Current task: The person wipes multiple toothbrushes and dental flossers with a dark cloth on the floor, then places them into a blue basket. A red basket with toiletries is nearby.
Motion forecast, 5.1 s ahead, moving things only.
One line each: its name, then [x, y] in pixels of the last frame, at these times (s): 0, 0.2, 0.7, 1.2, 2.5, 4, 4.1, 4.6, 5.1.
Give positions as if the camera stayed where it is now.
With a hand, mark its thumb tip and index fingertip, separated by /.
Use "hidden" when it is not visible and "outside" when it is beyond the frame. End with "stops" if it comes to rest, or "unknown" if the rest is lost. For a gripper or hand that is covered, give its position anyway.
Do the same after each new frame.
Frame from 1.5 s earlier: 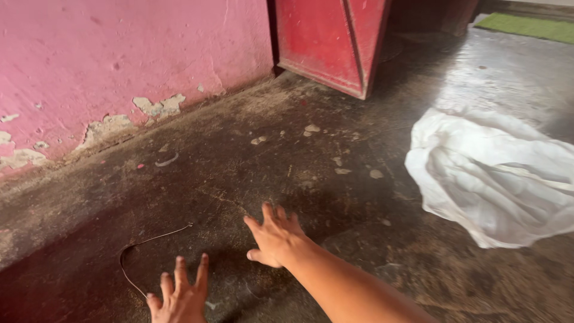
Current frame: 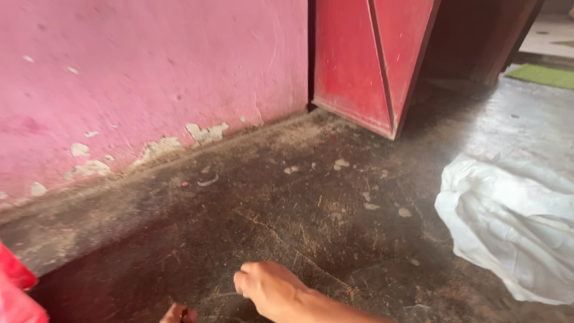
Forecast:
thin metal tongue cleaner: [215, 295] [207, 288] outside outside hidden hidden hidden hidden hidden
left hand: [196, 300]/[193, 304] [190, 286]/[192, 293] outside outside outside outside outside unknown
right hand: [250, 288]/[244, 288] [248, 290]/[250, 285] outside outside outside unknown

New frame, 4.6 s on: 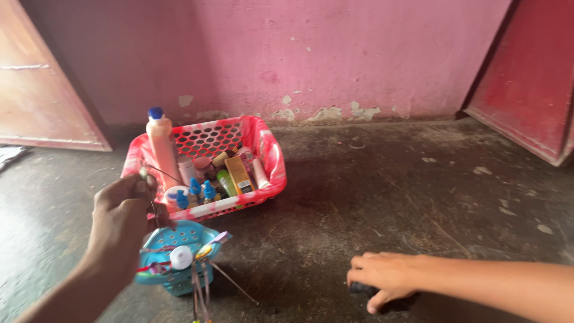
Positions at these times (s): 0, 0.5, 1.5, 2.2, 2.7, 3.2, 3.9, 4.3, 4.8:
thin metal tongue cleaner: [152, 175] [145, 241] [147, 287] [147, 287] hidden hidden [387, 198] [383, 193] [383, 193]
blue toothbrush basket: [181, 257] [181, 257] [181, 257] [192, 259] [275, 207] [381, 190] [436, 206] stops
left hand: [149, 187]/[157, 194] [153, 243]/[153, 257] [126, 264]/[101, 279] [166, 276]/[161, 277] [242, 212]/[238, 215] [355, 184]/[351, 194] [371, 211]/[351, 201] [366, 242]/[351, 227] [343, 269]/[329, 254]
right hand: [370, 313]/[351, 283] [317, 294]/[311, 272] [318, 293]/[312, 273] [314, 298]/[307, 278] [351, 196]/[342, 195] [423, 181]/[415, 183] [476, 215]/[472, 214] [509, 224]/[516, 211] [400, 306]/[366, 279]

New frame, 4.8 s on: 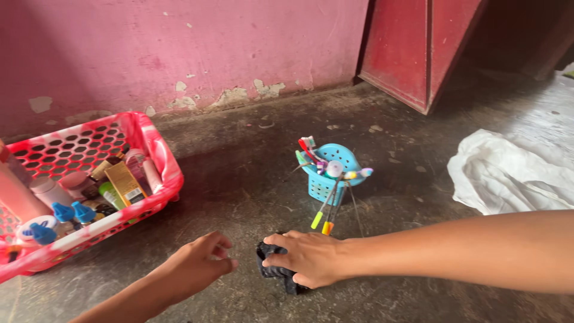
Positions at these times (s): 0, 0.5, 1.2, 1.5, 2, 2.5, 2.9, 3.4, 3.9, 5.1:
dark cloth: [283, 265] [267, 268] [243, 206] [256, 197] [247, 241] [267, 253] stops
red toiletries basket: [82, 190] [82, 190] [58, 186] [56, 192] [80, 199] [92, 204] stops
peach lotion bottle with blue cap: [13, 188] [13, 188] [13, 188] [13, 188] [13, 188] [13, 188] [13, 188] [105, 194] [57, 196] [75, 191]
small white bottle: [51, 194] [51, 194] [51, 194] [51, 194] [51, 194] [51, 194] [51, 194] [51, 194] [51, 194] [69, 240]
left hand: [237, 263]/[225, 249] [142, 247]/[125, 222] [115, 223]/[126, 207] [120, 238]/[134, 218] [148, 261]/[159, 249] [156, 248]/[152, 246] [108, 220]/[111, 192] [141, 195]/[137, 157] [37, 185]/[11, 162] [51, 179]/[4, 167]
right hand: [297, 281]/[264, 264] [265, 278]/[248, 262] [229, 186]/[237, 189] [238, 176]/[243, 178] [220, 231]/[224, 223] [263, 259]/[259, 235] [149, 212]/[137, 193] [133, 220]/[123, 202] [130, 221]/[118, 208] [50, 239]/[46, 225]

